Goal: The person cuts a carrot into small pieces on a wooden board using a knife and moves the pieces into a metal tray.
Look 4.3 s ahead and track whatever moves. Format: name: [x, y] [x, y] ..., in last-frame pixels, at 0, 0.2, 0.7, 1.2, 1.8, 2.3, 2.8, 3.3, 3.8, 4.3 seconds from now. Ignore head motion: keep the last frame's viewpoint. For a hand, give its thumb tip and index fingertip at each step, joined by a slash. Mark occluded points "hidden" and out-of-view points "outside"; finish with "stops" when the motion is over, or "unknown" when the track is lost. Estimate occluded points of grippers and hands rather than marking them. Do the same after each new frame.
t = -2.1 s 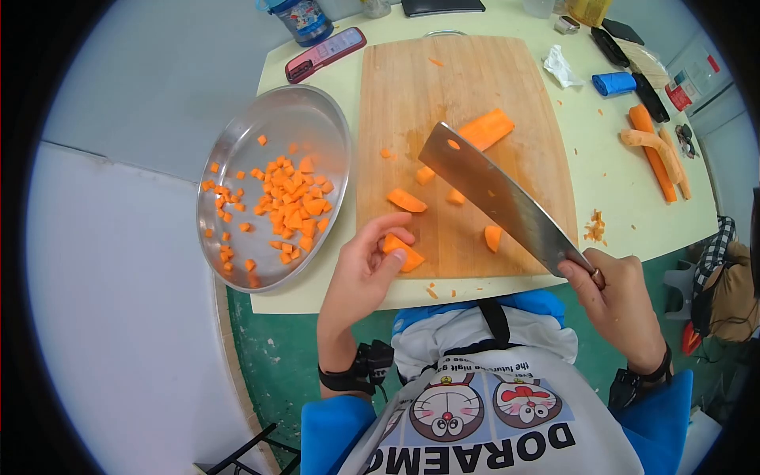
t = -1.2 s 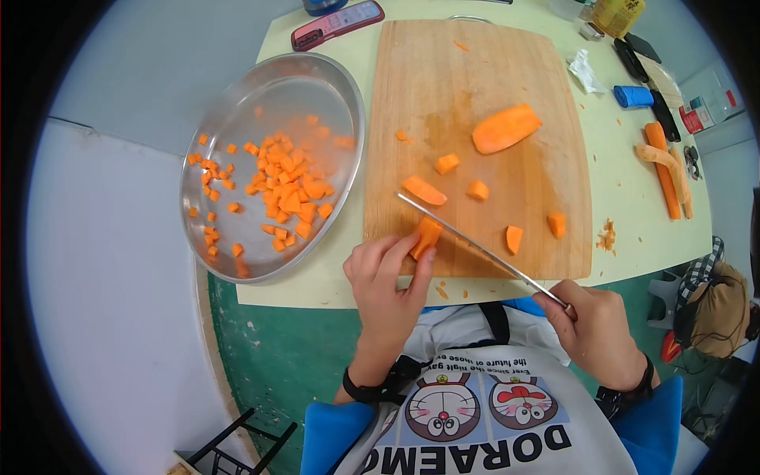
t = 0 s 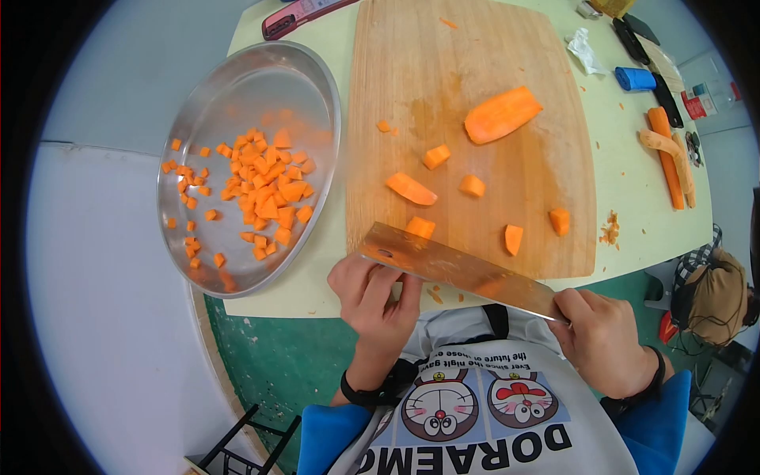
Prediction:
steel cleaver: [461, 271] [459, 269] [455, 253] [443, 261] [436, 273] [427, 274] [423, 271] [429, 264] [442, 257] [468, 243]
right hand: [548, 328]/[564, 315] [549, 326]/[565, 312] [541, 300]/[567, 294] [537, 316]/[564, 313] [521, 326]/[548, 317] [520, 330]/[544, 320] [522, 325]/[544, 317] [513, 313]/[540, 308] [529, 310]/[553, 304] [552, 305]/[580, 312]

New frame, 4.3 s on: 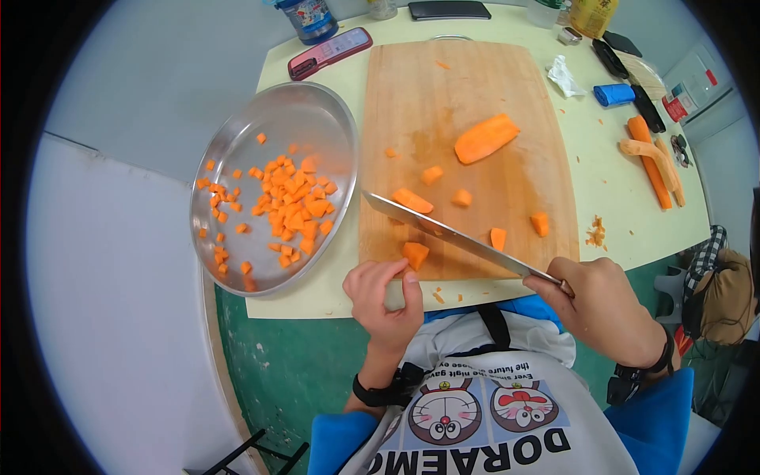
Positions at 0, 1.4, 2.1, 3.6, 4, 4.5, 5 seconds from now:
steel cleaver: [457, 239] [499, 223] [480, 266] [470, 274] [456, 271] [448, 268] [445, 266]
left hand: [414, 272]/[405, 263] [398, 261]/[399, 241] [335, 252]/[337, 232] [377, 218]/[406, 206] [370, 217]/[395, 206] [297, 255]/[308, 224] [407, 267]/[403, 263]
right hand: [531, 284]/[561, 294] [547, 292]/[563, 296] [534, 307]/[550, 304] [529, 314]/[546, 304] [523, 314]/[546, 306] [539, 312]/[541, 306] [542, 300]/[542, 295]

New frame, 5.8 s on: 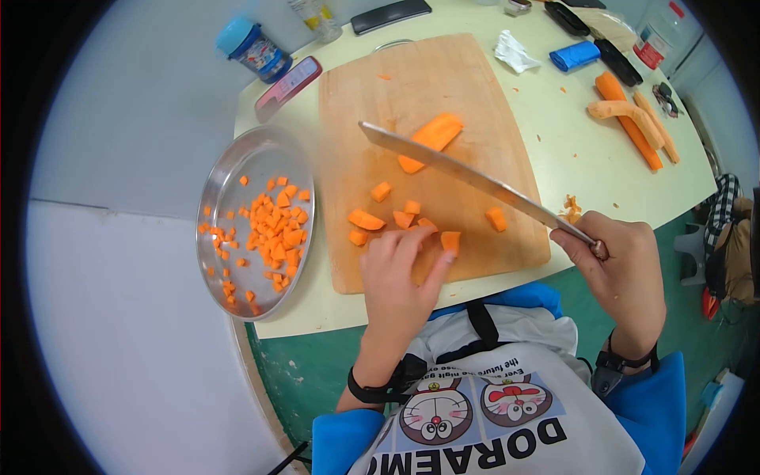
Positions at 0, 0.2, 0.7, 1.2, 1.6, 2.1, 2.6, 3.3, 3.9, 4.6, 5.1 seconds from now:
steel cleaver: [475, 178] [493, 190] [516, 184] [459, 219] [463, 221] [427, 272] [428, 281] [527, 163] [527, 182] [532, 167] [520, 164]
half-round carrot chunk: [450, 241] [450, 245] [413, 261] [400, 263] [384, 264] [370, 266] [370, 266] [391, 270] hidden hidden hidden
small carrot cube: [412, 207] [412, 207] [412, 207] [412, 207] [412, 207] [412, 207] [412, 207] [412, 207] [422, 193] hidden hidden
left hand: [440, 252]/[429, 230] [452, 257]/[445, 234] [418, 273]/[404, 249] [405, 274]/[388, 249] [389, 276]/[376, 252] [287, 276]/[287, 245] [317, 249]/[350, 229] [399, 270]/[381, 247] [443, 213]/[405, 184] [433, 227]/[427, 209] [429, 243]/[427, 228]
right hand: [560, 237]/[586, 247] [568, 242]/[594, 252] [578, 236]/[595, 246] [536, 263]/[550, 259] [530, 265]/[548, 263] [507, 303]/[525, 299] [505, 308]/[521, 304] [574, 240]/[591, 250] [583, 236]/[597, 243] [582, 223]/[610, 241] [574, 222]/[605, 242]

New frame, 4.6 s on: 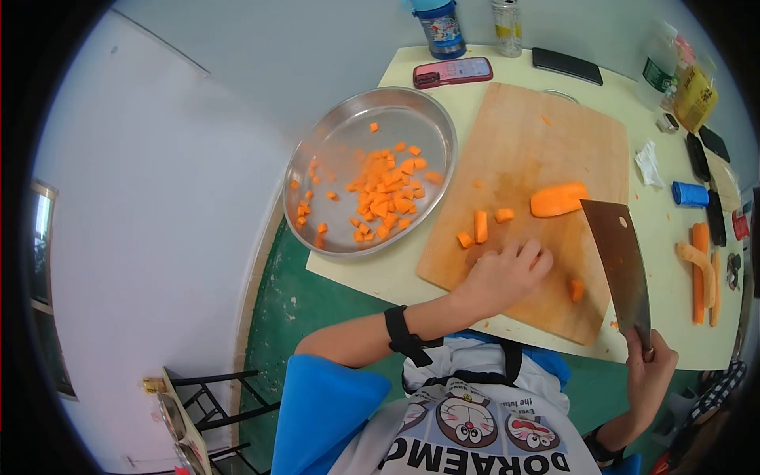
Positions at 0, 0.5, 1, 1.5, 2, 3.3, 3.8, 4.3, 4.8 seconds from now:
steel cleaver: [622, 268] [617, 261] [621, 264] [626, 265] [653, 268] [585, 285] [587, 283] [579, 276] [534, 280]
long carrot wedge: [481, 226] [481, 226] [481, 226] [481, 226] [481, 226] [481, 226] [482, 226] [491, 258] [494, 261]
left hand: [529, 269]/[535, 252] [518, 280]/[525, 267] [463, 198]/[453, 197] [454, 197]/[444, 184] [563, 304]/[568, 296] [462, 248]/[451, 197] [484, 236]/[480, 214] [480, 265]/[478, 247] [489, 273]/[484, 265]
right hand: [632, 331]/[642, 356] [628, 327]/[640, 354] [631, 329]/[642, 358] [633, 331]/[641, 358] [650, 334]/[653, 359] [606, 337]/[617, 347] [606, 338]/[617, 349] [596, 338]/[606, 348] [565, 337]/[577, 339]

